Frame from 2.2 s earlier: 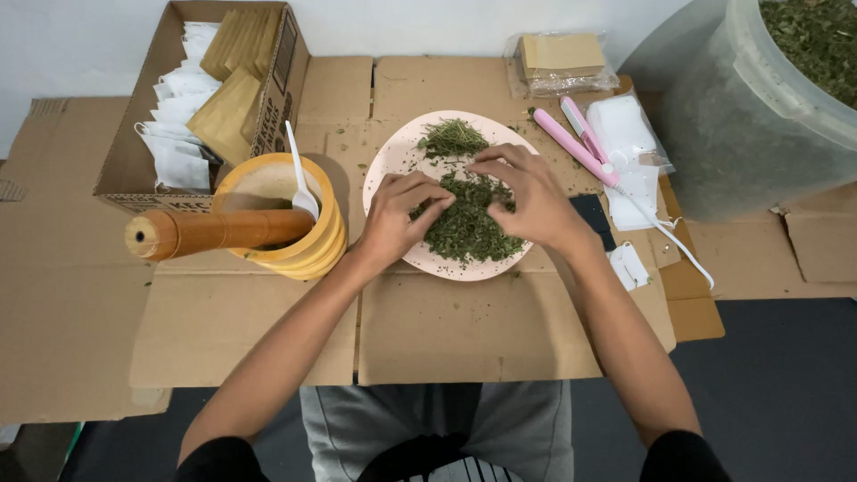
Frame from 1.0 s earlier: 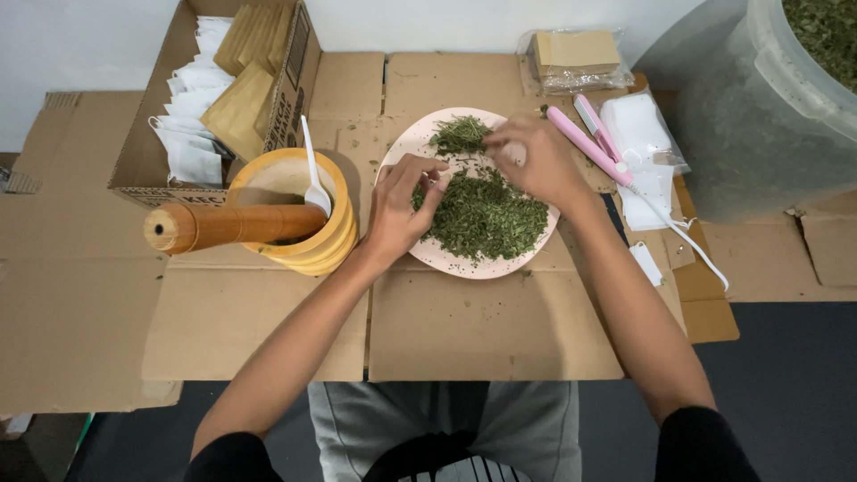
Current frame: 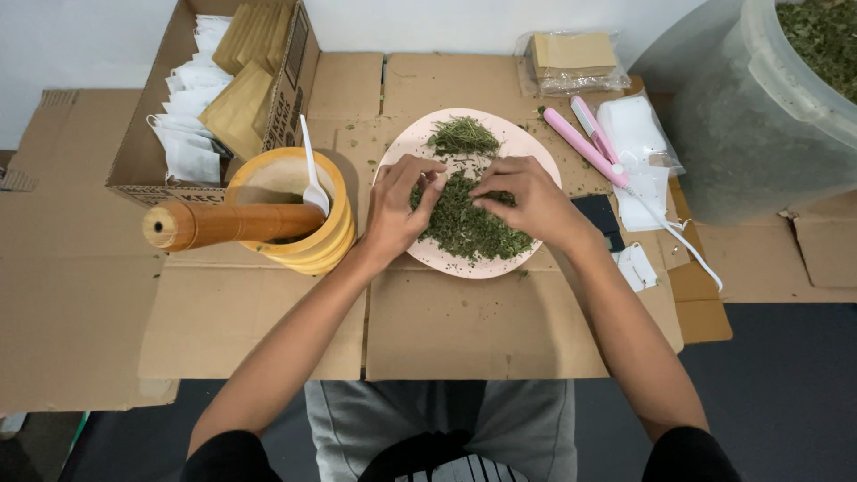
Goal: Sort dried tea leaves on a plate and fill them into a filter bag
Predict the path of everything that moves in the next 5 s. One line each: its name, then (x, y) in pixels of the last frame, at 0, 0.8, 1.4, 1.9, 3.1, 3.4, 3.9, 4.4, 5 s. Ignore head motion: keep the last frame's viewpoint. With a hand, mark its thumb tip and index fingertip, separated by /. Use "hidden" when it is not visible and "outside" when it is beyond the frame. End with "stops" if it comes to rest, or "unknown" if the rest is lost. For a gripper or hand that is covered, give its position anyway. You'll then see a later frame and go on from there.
pile of dried tea leaves: (470, 222) (475, 226) (478, 228) (477, 226) (486, 216) (474, 221) (475, 221) (477, 222) (467, 224)
left hand: (444, 179)/(445, 170) (459, 202)/(458, 199) (457, 205)/(464, 201) (457, 202)/(459, 197) (448, 185)/(452, 181) (447, 184)/(451, 181) (450, 185)/(451, 181) (450, 185)/(450, 184) (443, 180)/(445, 181)
right hand: (473, 203)/(472, 198) (473, 201)/(466, 196) (475, 204)/(464, 205) (476, 197)/(471, 189) (489, 137)/(484, 109) (465, 231)/(470, 199) (482, 201)/(475, 191) (495, 203)/(486, 190) (473, 212)/(469, 204)

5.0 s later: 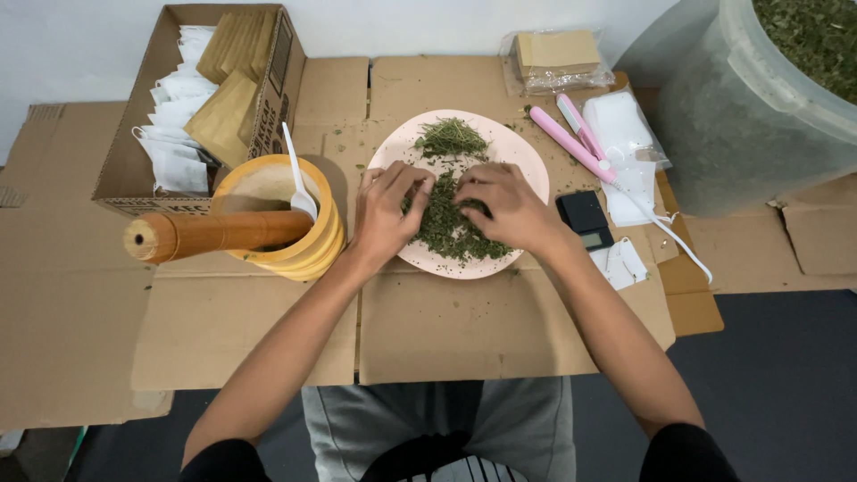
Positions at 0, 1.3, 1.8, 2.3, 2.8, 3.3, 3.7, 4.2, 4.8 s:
right hand: (461, 213)/(458, 205) (453, 195)/(447, 182) (456, 174)/(457, 171) (460, 152)/(460, 150) (445, 206)/(437, 196) (454, 204)/(456, 194) (460, 185)/(454, 187) (465, 213)/(469, 195) (474, 199)/(462, 187)

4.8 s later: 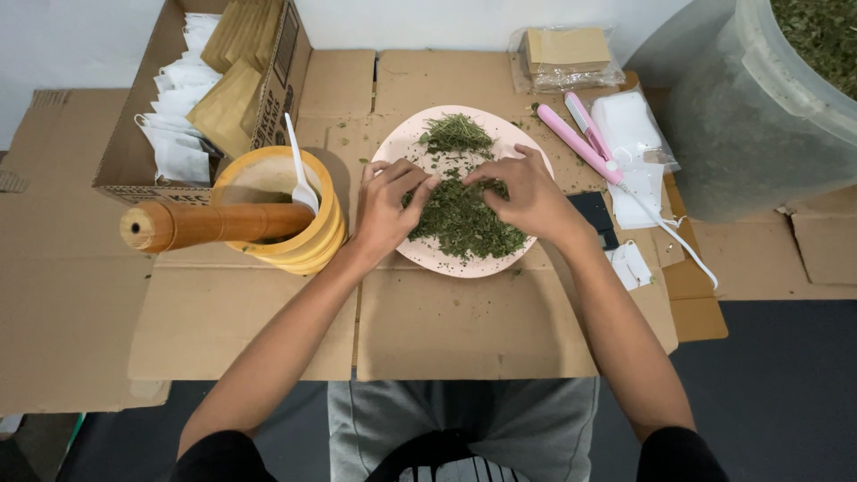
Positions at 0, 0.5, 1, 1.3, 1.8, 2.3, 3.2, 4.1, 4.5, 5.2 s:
left hand: (435, 179)/(433, 185) (435, 180)/(433, 187) (435, 181)/(432, 188) (435, 179)/(432, 185) (434, 180)/(433, 185) (436, 181)/(433, 187) (457, 208)/(452, 201) (449, 196)/(445, 196) (444, 185)/(444, 172) (423, 171)/(434, 169)
right hand: (479, 196)/(467, 184) (483, 198)/(478, 187) (501, 227)/(494, 193) (486, 195)/(477, 177) (489, 203)/(484, 186) (506, 187)/(502, 175) (472, 210)/(465, 205) (458, 199)/(453, 190) (463, 130)/(466, 128) (459, 197)/(449, 184)

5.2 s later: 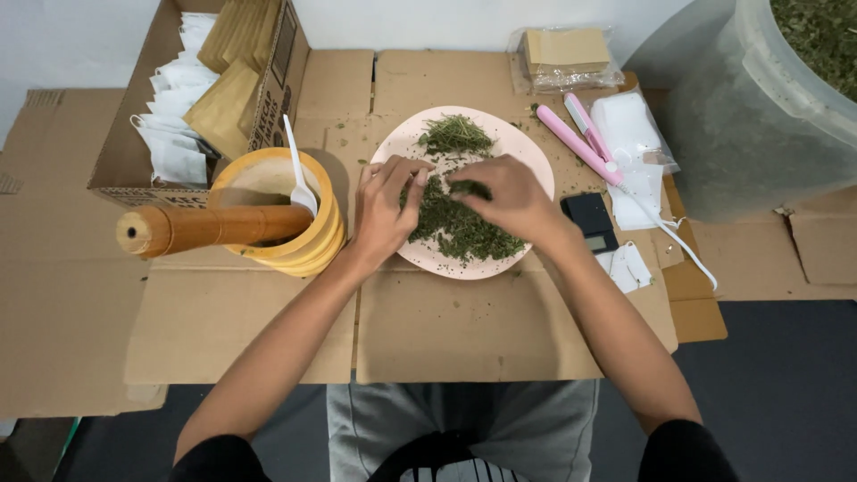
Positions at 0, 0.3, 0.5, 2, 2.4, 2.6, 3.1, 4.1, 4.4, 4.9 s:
right hand: (459, 198)/(449, 185) (470, 190)/(459, 183) (471, 229)/(474, 197) (475, 187)/(472, 176) (478, 148)/(476, 139) (467, 124)/(469, 114) (420, 240)/(418, 208) (475, 202)/(468, 182) (472, 203)/(465, 181) (470, 155)/(464, 137)

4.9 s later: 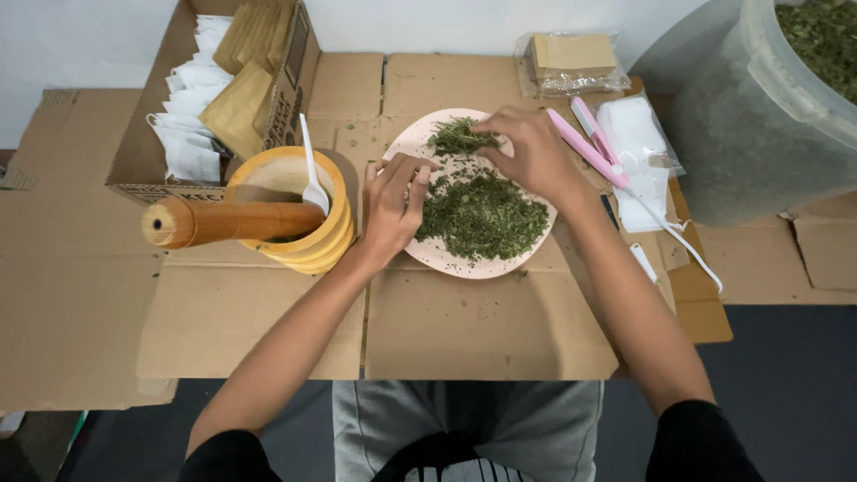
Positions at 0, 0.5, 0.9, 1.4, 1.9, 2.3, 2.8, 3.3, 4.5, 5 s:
left hand: (424, 169)/(435, 172) (415, 170)/(432, 164) (415, 169)/(430, 164) (416, 169)/(432, 167) (416, 170)/(433, 167) (460, 195)/(450, 183) (435, 174)/(429, 177) (440, 172)/(432, 173) (406, 165)/(421, 160) (405, 168)/(420, 161)
right hand: (479, 156)/(473, 139) (461, 142)/(447, 147) (476, 120)/(469, 116) (442, 168)/(437, 165) (437, 202)/(438, 199) (456, 195)/(458, 190) (467, 184)/(466, 180) (467, 164)/(468, 161) (477, 198)/(471, 183) (452, 206)/(455, 186)

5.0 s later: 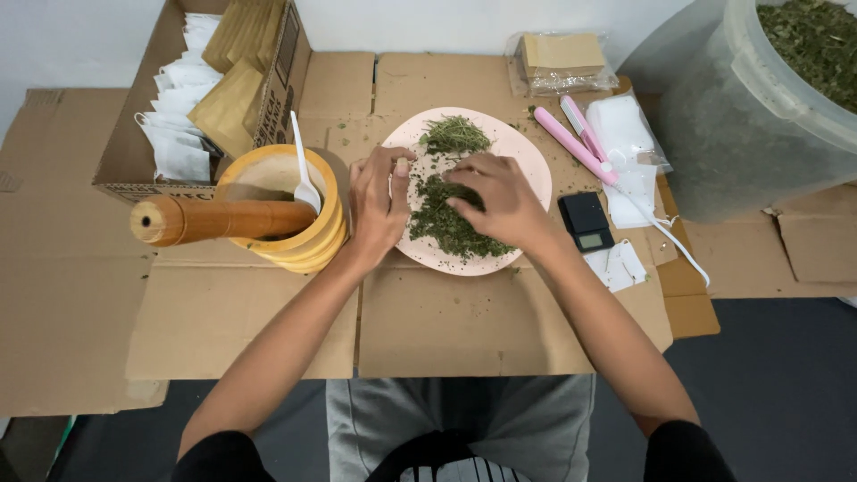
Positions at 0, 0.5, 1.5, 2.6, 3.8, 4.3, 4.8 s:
left hand: (397, 166)/(412, 159) (452, 192)/(440, 187) (433, 174)/(431, 163) (431, 172)/(428, 165) (434, 172)/(431, 170) stops
right hand: (445, 204)/(447, 184) (459, 190)/(457, 189) (472, 138)/(472, 142) (475, 190)/(464, 174) (487, 207)/(478, 192) (487, 209)/(485, 199) (486, 196)/(481, 184)

